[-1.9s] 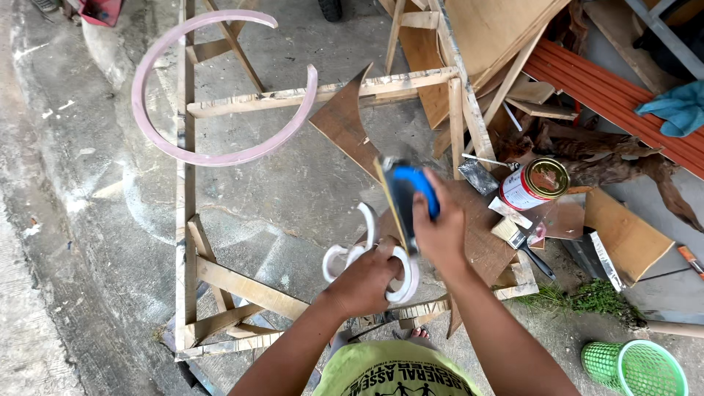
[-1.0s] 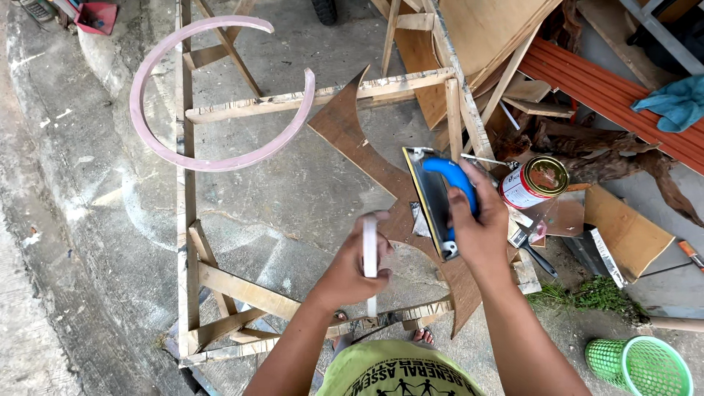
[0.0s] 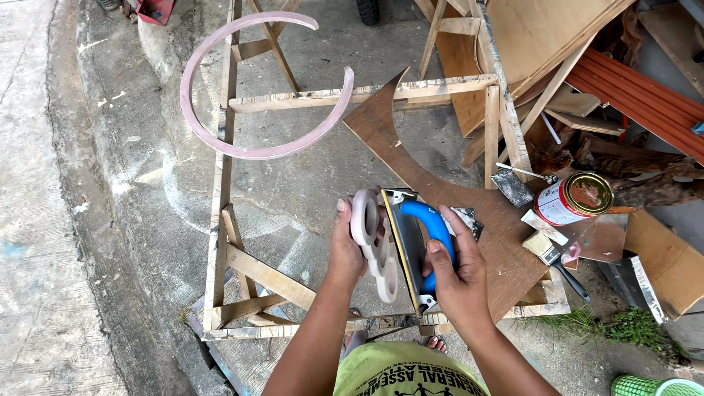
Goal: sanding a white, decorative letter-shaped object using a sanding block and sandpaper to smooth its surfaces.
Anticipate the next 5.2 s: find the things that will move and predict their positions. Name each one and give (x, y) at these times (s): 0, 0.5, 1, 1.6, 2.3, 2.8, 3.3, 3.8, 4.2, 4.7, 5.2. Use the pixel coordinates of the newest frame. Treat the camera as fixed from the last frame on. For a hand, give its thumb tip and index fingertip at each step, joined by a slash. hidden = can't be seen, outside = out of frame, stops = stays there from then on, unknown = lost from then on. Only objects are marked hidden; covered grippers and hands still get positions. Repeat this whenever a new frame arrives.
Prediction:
white decorative letter cutout: (374, 244) (376, 243) (390, 231) (412, 245) (358, 250) (388, 251) (394, 252) (403, 241) (398, 256) (418, 282) (405, 279)
blue-handled sanding block: (416, 249) (410, 257) (420, 244) (435, 211) (417, 253) (422, 214) (425, 227) (465, 180) (445, 211) (443, 190) (459, 177)
left hand: (341, 200)/(380, 190) (341, 205)/(379, 197) (370, 218)/(391, 200) (412, 228)/(430, 219) (397, 233)/(411, 226) (406, 255)/(421, 237) (404, 248)/(419, 234) (397, 217)/(414, 205) (383, 185)/(399, 191) (411, 189)/(420, 202) (401, 191)/(408, 215)
right hand: (434, 243)/(442, 209) (428, 261)/(439, 222) (438, 244)/(453, 203) (455, 213)/(468, 175) (433, 256)/(440, 214) (440, 212)/(446, 175) (441, 227)/(448, 190) (468, 183)/(494, 152) (458, 216)/(475, 183) (454, 198)/(478, 163) (465, 188)/(494, 149)

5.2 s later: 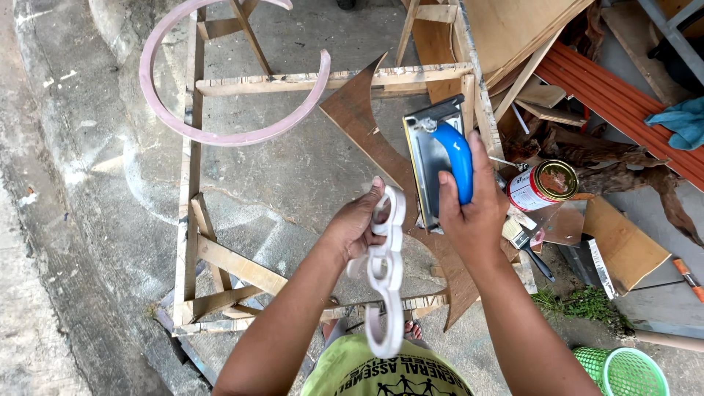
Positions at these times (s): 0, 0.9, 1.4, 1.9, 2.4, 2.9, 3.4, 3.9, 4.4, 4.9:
white decorative letter cutout: (385, 267) (358, 284) (370, 288) (354, 282) (369, 282) (373, 284) (363, 283) (362, 281) (378, 290) (373, 278)
blue-handled sanding block: (440, 163) (430, 223) (412, 212) (421, 222) (419, 201) (416, 209) (418, 225) (430, 256) (430, 220) (416, 239)
left hand: (380, 178)/(387, 202) (380, 203)/(386, 217) (389, 221)/(389, 224) (382, 222)/(385, 225) (389, 213)/(399, 222) (399, 205)/(399, 213) (390, 211)/(388, 219) (385, 200)/(389, 227) (401, 208)/(407, 214) (386, 194)/(399, 204)
right hand: (446, 174)/(475, 135) (437, 249)/(411, 237) (415, 230)/(392, 220) (428, 238)/(408, 226) (424, 207)/(416, 184) (427, 213)/(421, 190) (426, 228)/(425, 200) (439, 260)/(443, 228) (442, 224)/(445, 195) (428, 247)/(430, 218)

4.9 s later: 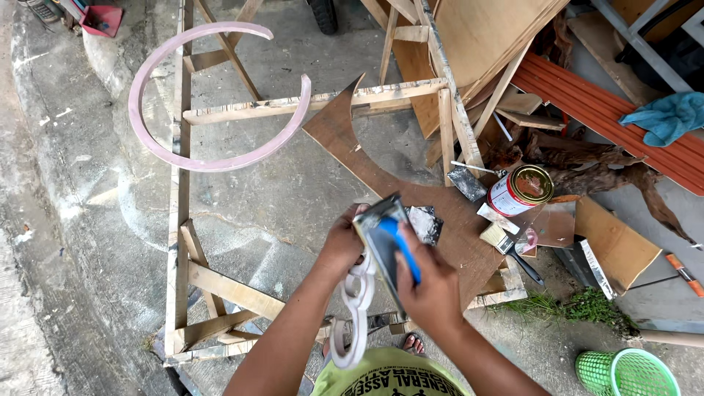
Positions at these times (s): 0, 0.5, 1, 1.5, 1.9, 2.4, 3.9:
white decorative letter cutout: (355, 291) (374, 291) (362, 280) (361, 288) (372, 293) (350, 293) (333, 239)
blue-handled sanding block: (391, 250) (413, 212) (441, 221) (414, 246) (427, 221) (419, 201) (389, 251)
left hand: (363, 208)/(377, 217) (383, 216)/(393, 219) (380, 209)/(393, 214) (384, 223)/(395, 218) (400, 230)/(404, 233) (363, 229)/(391, 228) (309, 189)/(296, 191)
right hand: (403, 258)/(403, 229) (426, 212)/(431, 182) (448, 222)/(461, 185) (425, 254)/(431, 222) (434, 215)/(451, 181) (422, 194)/(436, 162) (372, 285)/(376, 284)

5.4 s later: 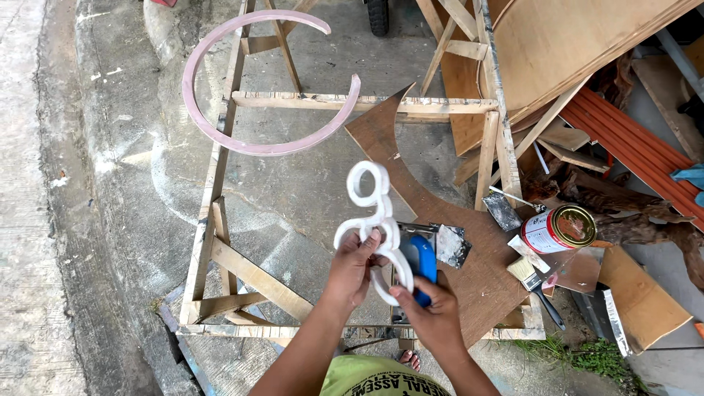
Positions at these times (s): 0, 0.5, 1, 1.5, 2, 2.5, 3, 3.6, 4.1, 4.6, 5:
white decorative letter cutout: (376, 233) (365, 217) (381, 225) (387, 232) (366, 217) (350, 183) (389, 191) (415, 202) (391, 203) (378, 196) (365, 191)
blue-handled sanding block: (416, 267) (443, 257) (447, 257) (447, 241) (441, 235) (417, 289) (419, 267) (423, 277) (413, 288) (406, 266) (402, 271)
left hand: (379, 234)/(379, 228) (356, 235)/(350, 224) (367, 241)/(369, 224) (395, 240)/(381, 226) (371, 214)/(396, 215) (368, 204)/(369, 202) (393, 214)/(389, 203) (407, 229)/(390, 185) (383, 221)/(365, 180) (381, 226)/(371, 194) (370, 212)/(354, 186)
right hand: (394, 293)/(396, 280) (430, 264)/(426, 258) (433, 264)/(431, 256) (429, 273)/(433, 259) (408, 271)/(414, 249) (431, 284)/(436, 249) (428, 247)/(428, 225) (425, 248)/(420, 237) (421, 270)/(416, 251) (420, 246)/(420, 227) (420, 262)/(419, 241)

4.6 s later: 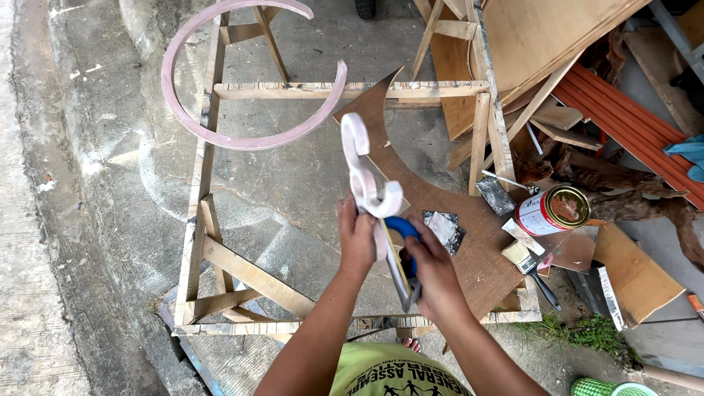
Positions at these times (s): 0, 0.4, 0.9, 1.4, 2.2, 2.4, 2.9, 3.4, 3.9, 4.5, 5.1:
white decorative letter cutout: (368, 187) (354, 182) (367, 193) (348, 190) (383, 193) (396, 203) (377, 198) (398, 210) (405, 208) (403, 206) (381, 199)
blue-handled sanding block: (399, 257) (396, 263) (403, 238) (426, 233) (427, 233) (436, 227) (432, 250) (444, 240) (450, 231) (451, 228) (458, 219)
left hand: (372, 218)/(361, 186) (360, 204)/(344, 178) (373, 223)/(377, 207) (358, 212)/(351, 198) (382, 221)/(377, 209) (394, 226)/(387, 215) (383, 224)/(377, 204) (399, 237)/(395, 217) (409, 236)/(403, 214) (412, 229)/(406, 208) (393, 220)/(389, 203)
right hand: (413, 237)/(412, 218) (413, 253)/(412, 231) (417, 235)/(420, 214) (426, 237)/(455, 208) (434, 230)/(446, 209) (440, 223)/(446, 208) (438, 248)/(444, 226) (450, 239)/(454, 223) (459, 237)/(463, 223) (462, 228)/(469, 213) (465, 218)/(477, 199)

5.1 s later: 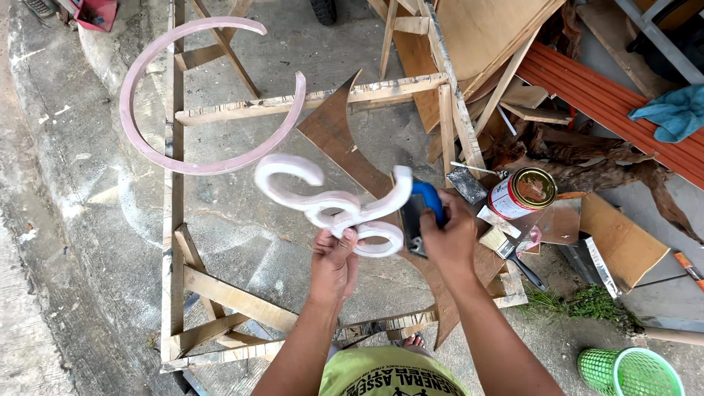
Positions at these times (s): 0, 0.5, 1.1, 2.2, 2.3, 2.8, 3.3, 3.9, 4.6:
white decorative letter cutout: (339, 207) (306, 208) (364, 210) (355, 222) (357, 223) (336, 219) (344, 261) (367, 284) (352, 256)
blue-handled sanding block: (420, 216) (428, 232) (423, 221) (451, 217) (455, 228) (444, 261) (455, 258) (447, 252) (436, 269)
left hand: (353, 227)/(348, 210) (328, 221)/(323, 203) (369, 234)/(359, 216) (360, 242)/(347, 222) (357, 245)/(344, 226) (345, 245)/(336, 222) (310, 253)/(339, 256) (349, 268)/(361, 260) (346, 246)/(359, 239)
right hand: (426, 214)/(436, 194) (441, 232)/(450, 208) (438, 223)/(445, 203) (455, 217)/(468, 197) (460, 228)/(474, 207) (451, 259)/(463, 237) (468, 263)/(478, 231) (458, 271)/(473, 230) (452, 273)/(460, 239)

